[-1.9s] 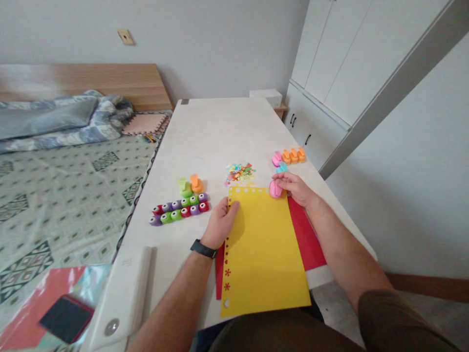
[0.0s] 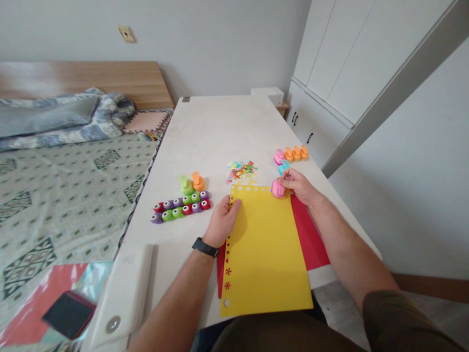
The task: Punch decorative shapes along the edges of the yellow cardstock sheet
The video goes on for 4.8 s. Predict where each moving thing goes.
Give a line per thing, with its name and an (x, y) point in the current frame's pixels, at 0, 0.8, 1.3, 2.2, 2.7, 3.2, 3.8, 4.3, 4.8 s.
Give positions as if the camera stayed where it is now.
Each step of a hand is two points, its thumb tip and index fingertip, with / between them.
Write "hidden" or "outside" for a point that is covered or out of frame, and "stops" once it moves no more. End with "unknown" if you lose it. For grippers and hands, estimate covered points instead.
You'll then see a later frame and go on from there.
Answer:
yellow cardstock sheet: (265, 245) (264, 245) (265, 244) (265, 247) (265, 247) (269, 258) stops
pink craft punch: (278, 188) (278, 189) (279, 188) (288, 173) (288, 171) (282, 172) (274, 175) (302, 168) (296, 170)
left hand: (243, 200)/(243, 202) (243, 201)/(241, 202) (244, 201)/(243, 201) (243, 201)/(244, 200) (243, 201)/(244, 201) (248, 210)/(246, 215) (250, 212)/(248, 217) (248, 211)/(245, 219) (248, 210)/(244, 218)
right hand: (279, 181)/(284, 179) (279, 182)/(287, 179) (279, 180)/(291, 178) (294, 163)/(296, 170) (299, 159)/(294, 169) (291, 162)/(288, 171) (276, 174)/(282, 177) (305, 159)/(309, 162) (296, 163)/(297, 160)

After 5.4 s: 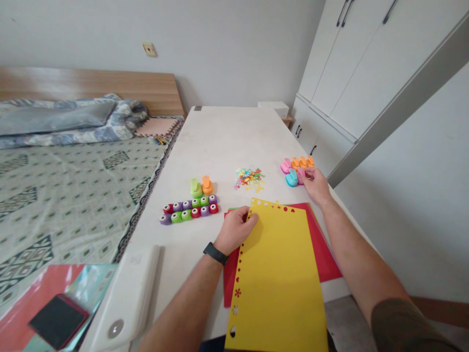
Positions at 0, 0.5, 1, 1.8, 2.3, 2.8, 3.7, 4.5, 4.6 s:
light green craft punch: (196, 188) (196, 188) (196, 188) (196, 188) (196, 188) (195, 190) (270, 180) (295, 196) (295, 196)
right hand: (299, 173)/(304, 171) (294, 183)/(301, 171) (293, 182)/(299, 170) (294, 179)/(305, 167) (242, 175)/(243, 162) (189, 188)/(199, 182) (274, 178)/(277, 170) (298, 191)/(294, 187) (297, 192)/(294, 187)

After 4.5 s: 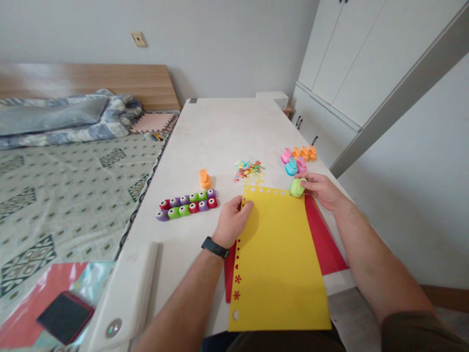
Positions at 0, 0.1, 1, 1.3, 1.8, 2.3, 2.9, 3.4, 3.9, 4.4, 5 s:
right hand: (300, 182)/(296, 177) (300, 183)/(296, 178) (299, 185)/(297, 181) (299, 185)/(296, 181) (299, 185)/(295, 181) (299, 185)/(296, 181) (297, 186)/(296, 182) (296, 186)/(295, 182) (296, 187)/(308, 183) stops

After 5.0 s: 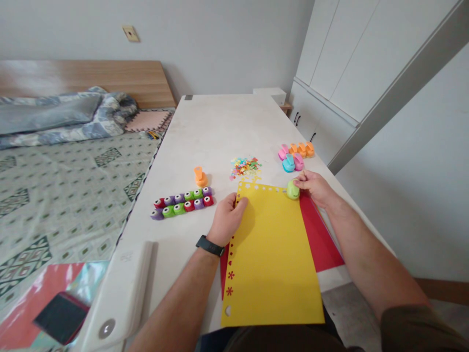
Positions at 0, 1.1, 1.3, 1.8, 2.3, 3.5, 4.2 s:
right hand: (292, 183)/(307, 182) (289, 182)/(287, 184) (292, 180)/(287, 181) (291, 176)/(290, 183) (289, 178)/(288, 183) stops

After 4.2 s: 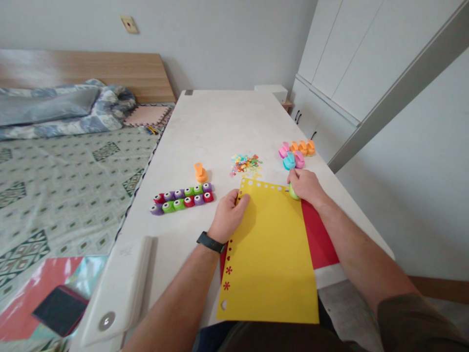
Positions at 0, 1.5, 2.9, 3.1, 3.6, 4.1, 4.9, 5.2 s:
yellow cardstock sheet: (270, 245) (270, 245) (274, 252) stops
light green craft punch: (294, 192) (303, 182) (294, 176) (291, 176) (287, 175) (273, 171) (277, 165) (275, 167)
left hand: (251, 197)/(246, 203) (249, 195)/(245, 202) (254, 203)/(254, 209) (254, 203)/(253, 209) (253, 204)/(256, 208) (252, 204)/(252, 210) (251, 205)/(250, 212) (251, 204)/(248, 212)
right hand: (291, 171)/(288, 183) (306, 167)/(301, 172) (297, 164)/(296, 167) (294, 167)/(294, 168) (290, 169)/(289, 168) (269, 167)/(273, 164) (276, 171)/(279, 161) (278, 158)/(275, 167)

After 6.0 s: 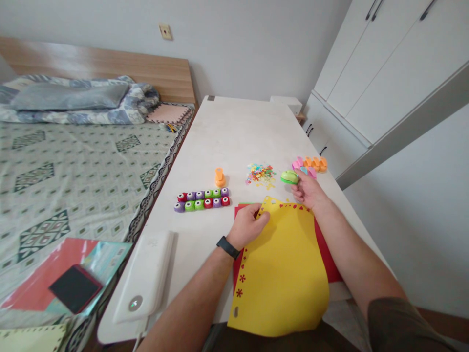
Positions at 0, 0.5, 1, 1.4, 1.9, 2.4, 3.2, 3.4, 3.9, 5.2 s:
light green craft punch: (289, 177) (291, 175) (294, 177) (301, 182) (296, 185) (280, 180) (302, 178) (310, 187) (287, 182) (302, 183)
right hand: (294, 170)/(293, 179) (298, 165)/(291, 179) (299, 169)/(296, 179) (307, 171)/(302, 184) (302, 177)/(293, 188) (282, 171)/(277, 181) (307, 171)/(301, 179) (312, 179)/(307, 188) (289, 174)/(287, 183) (306, 176)/(302, 179)

